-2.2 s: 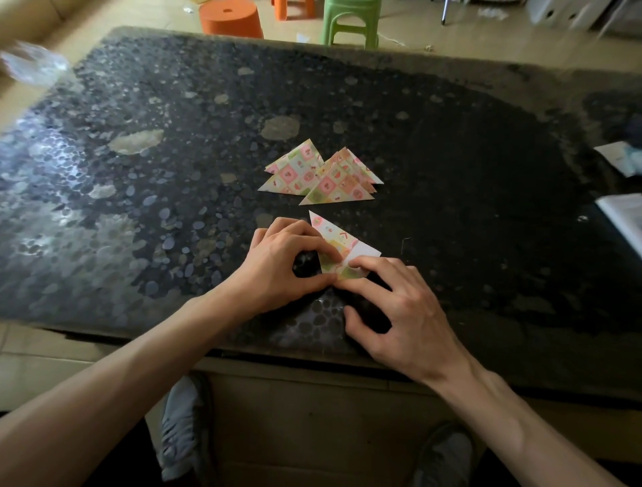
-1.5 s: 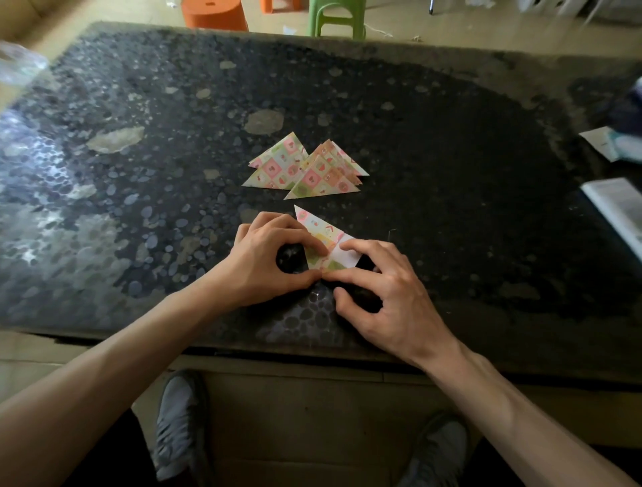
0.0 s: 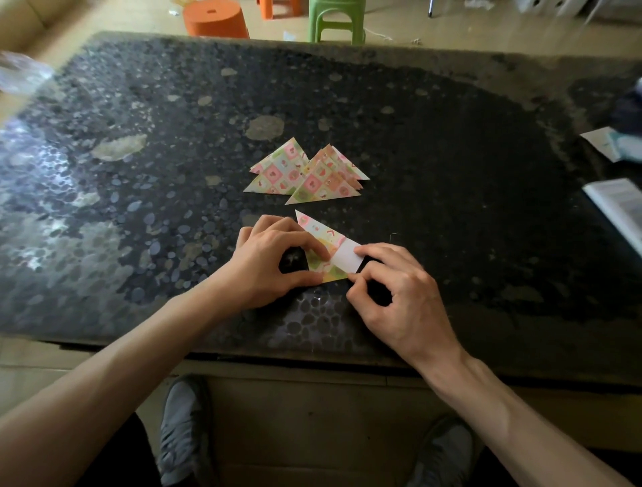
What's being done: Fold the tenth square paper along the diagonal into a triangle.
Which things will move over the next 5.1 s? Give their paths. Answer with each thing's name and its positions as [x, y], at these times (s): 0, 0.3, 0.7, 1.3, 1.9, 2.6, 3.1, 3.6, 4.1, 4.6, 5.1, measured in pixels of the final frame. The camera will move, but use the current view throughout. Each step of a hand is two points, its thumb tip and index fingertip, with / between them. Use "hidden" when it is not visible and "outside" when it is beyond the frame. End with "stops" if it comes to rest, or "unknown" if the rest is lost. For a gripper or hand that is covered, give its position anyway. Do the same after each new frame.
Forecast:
left hand: [325, 275]/[326, 251] [314, 267]/[324, 236] [340, 271]/[323, 215] [306, 247]/[311, 200] [309, 269]/[325, 263] [305, 280]/[308, 277] [304, 270]/[300, 270] [300, 257]/[295, 264] [306, 269]/[295, 266] [307, 271]/[304, 262] [306, 267]/[307, 258]
right hand: [355, 279]/[358, 287] [354, 278]/[351, 258] [349, 279]/[347, 256] [327, 294]/[323, 261] [320, 295]/[323, 275] [325, 280]/[325, 273] [319, 262]/[322, 263] [324, 251]/[335, 255] [330, 248]/[336, 246] stops

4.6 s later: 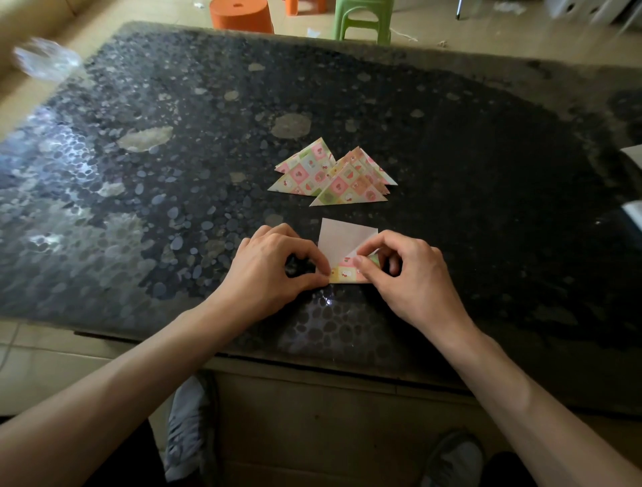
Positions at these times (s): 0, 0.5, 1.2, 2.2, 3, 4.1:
left hand: [332, 277]/[329, 268] [331, 273]/[333, 264] [339, 274]/[340, 263] [329, 273]/[340, 263] [328, 273]/[341, 261] [351, 274]/[334, 262]
right hand: [356, 258]/[360, 254] [356, 258]/[358, 256] [330, 277]/[348, 253] [320, 274]/[348, 250] [330, 276]/[348, 250] [350, 280]/[348, 246]

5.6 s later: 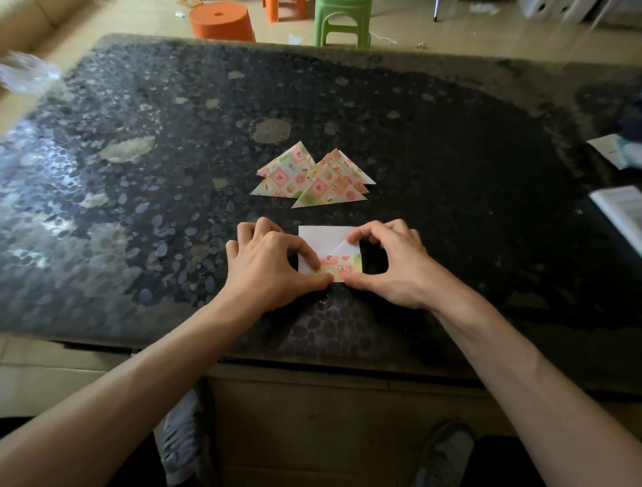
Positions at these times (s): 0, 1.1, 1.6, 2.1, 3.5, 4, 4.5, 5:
pink and green patterned origami paper: [330, 254] [330, 252] [345, 253] [350, 259] [325, 265] [328, 265] [328, 268] [328, 275]
left hand: [338, 275]/[315, 262] [322, 274]/[299, 247] [319, 252]/[314, 224] [332, 273]/[341, 258] [339, 253]/[332, 252] [328, 244]/[327, 222] [330, 266]/[323, 250] [330, 274]/[310, 263]
right hand: [342, 279]/[347, 239] [343, 255]/[352, 211] [349, 248]/[355, 247] [349, 262]/[362, 212] [348, 275]/[348, 275] [344, 271]/[354, 272] [351, 268]/[359, 269] [354, 272]/[356, 269]

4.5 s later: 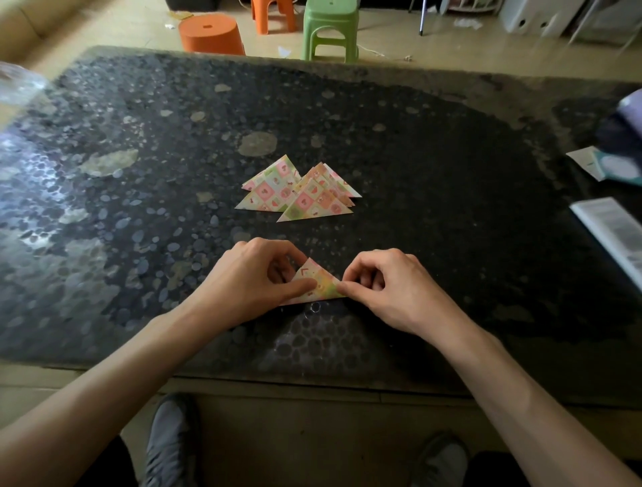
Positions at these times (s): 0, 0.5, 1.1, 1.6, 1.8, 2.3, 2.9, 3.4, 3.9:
left hand: [315, 281]/[308, 265] [315, 289]/[295, 278] [314, 291]/[304, 261] [306, 274]/[309, 262] [307, 276]/[303, 260] [315, 277]/[307, 266] [313, 284]/[314, 280] [294, 300]/[318, 274] [293, 302]/[318, 272]
right hand: [336, 283]/[344, 283] [339, 287]/[341, 284] [338, 286]/[340, 282] [336, 282]/[325, 271] [331, 284]/[326, 271] [331, 284]/[326, 273] [316, 287]/[331, 282] [288, 295]/[326, 280] [279, 311]/[327, 275]

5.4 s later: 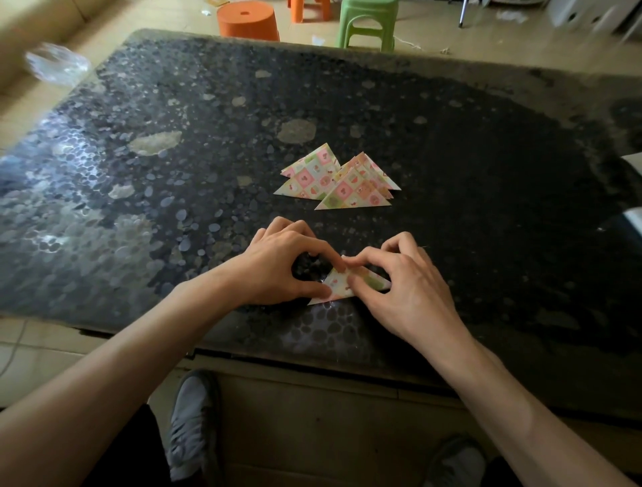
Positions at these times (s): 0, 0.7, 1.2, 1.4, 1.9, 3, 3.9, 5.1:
left hand: [334, 290]/[347, 263] [333, 273]/[346, 264] [338, 277]/[347, 263] [339, 278]/[346, 264] [338, 278]/[345, 263] [326, 301]/[346, 263] [331, 299]/[347, 263] [344, 293]/[354, 270]
right hand: [345, 275]/[348, 260] [319, 291]/[349, 266] [327, 284]/[350, 264] [326, 284]/[350, 264] [347, 268]/[354, 251] [329, 293]/[349, 263] [323, 294]/[349, 263] [339, 289]/[350, 260]

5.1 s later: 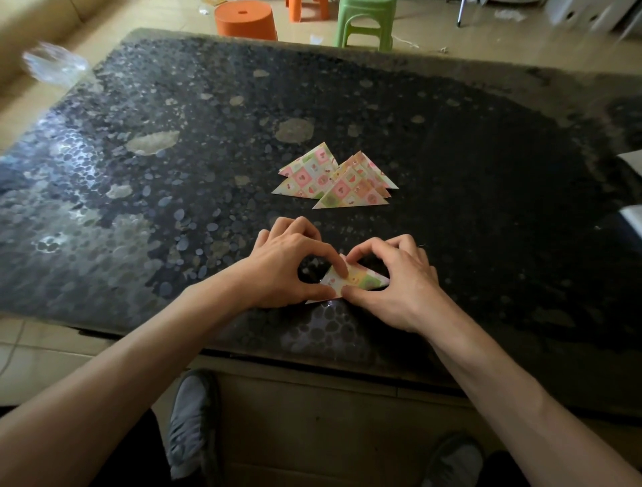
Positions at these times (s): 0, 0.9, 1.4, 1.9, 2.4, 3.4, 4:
pink and green patterned origami paper: [346, 278] [348, 279] [349, 280] [351, 279] [349, 280] [355, 268] [346, 225]
left hand: [341, 292]/[351, 269] [348, 288]/[355, 267] [350, 290]/[365, 278] [363, 289]/[368, 277] [337, 298]/[357, 274] [356, 251]/[352, 250] [325, 223]/[331, 225]
right hand: [336, 288]/[348, 259] [349, 277]/[362, 259] [366, 282]/[371, 270] [385, 283]/[378, 265] [387, 282]/[376, 268] [365, 260]/[360, 251] [339, 263]/[344, 248]

